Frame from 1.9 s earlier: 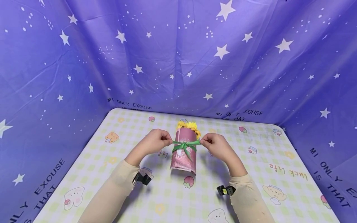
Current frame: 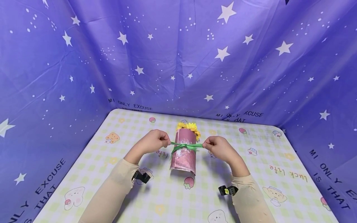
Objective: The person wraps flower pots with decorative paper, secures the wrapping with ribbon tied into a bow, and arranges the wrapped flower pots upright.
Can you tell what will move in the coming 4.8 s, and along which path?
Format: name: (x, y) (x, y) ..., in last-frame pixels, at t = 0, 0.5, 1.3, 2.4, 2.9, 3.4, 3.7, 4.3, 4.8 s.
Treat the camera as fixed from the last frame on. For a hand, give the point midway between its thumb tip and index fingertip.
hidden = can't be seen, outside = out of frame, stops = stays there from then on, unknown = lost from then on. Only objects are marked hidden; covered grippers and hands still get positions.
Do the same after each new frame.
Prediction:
left hand: (173, 144) (172, 144) (171, 144) (172, 143) (172, 142) (172, 143) (171, 143) (178, 149) (178, 151)
right hand: (209, 147) (209, 148) (210, 148) (209, 147) (209, 147) (209, 147) (209, 146) (203, 150) (197, 153)

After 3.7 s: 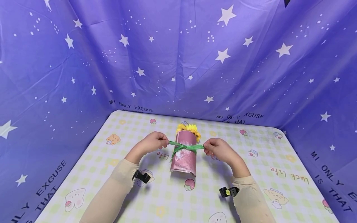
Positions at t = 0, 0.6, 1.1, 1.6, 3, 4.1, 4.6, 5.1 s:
pink paper-wrapped pot of yellow flowers: (186, 150) (186, 150) (184, 150) (184, 150) (187, 137) (188, 133) (188, 134) (188, 136)
left hand: (171, 144) (178, 151) (179, 152) (177, 153) (180, 140) (184, 136) (185, 138) (185, 140)
right hand: (209, 148) (203, 151) (198, 154) (197, 155) (201, 141) (201, 139) (201, 140) (200, 142)

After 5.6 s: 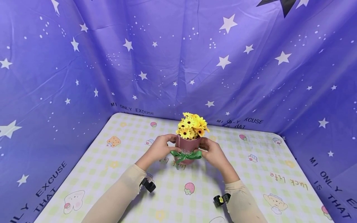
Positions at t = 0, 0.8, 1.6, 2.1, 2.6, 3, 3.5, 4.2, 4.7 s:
pink paper-wrapped pot of yellow flowers: (189, 141) (188, 143) (188, 145) stops
left hand: (185, 144) (185, 147) (184, 150) (184, 151) stops

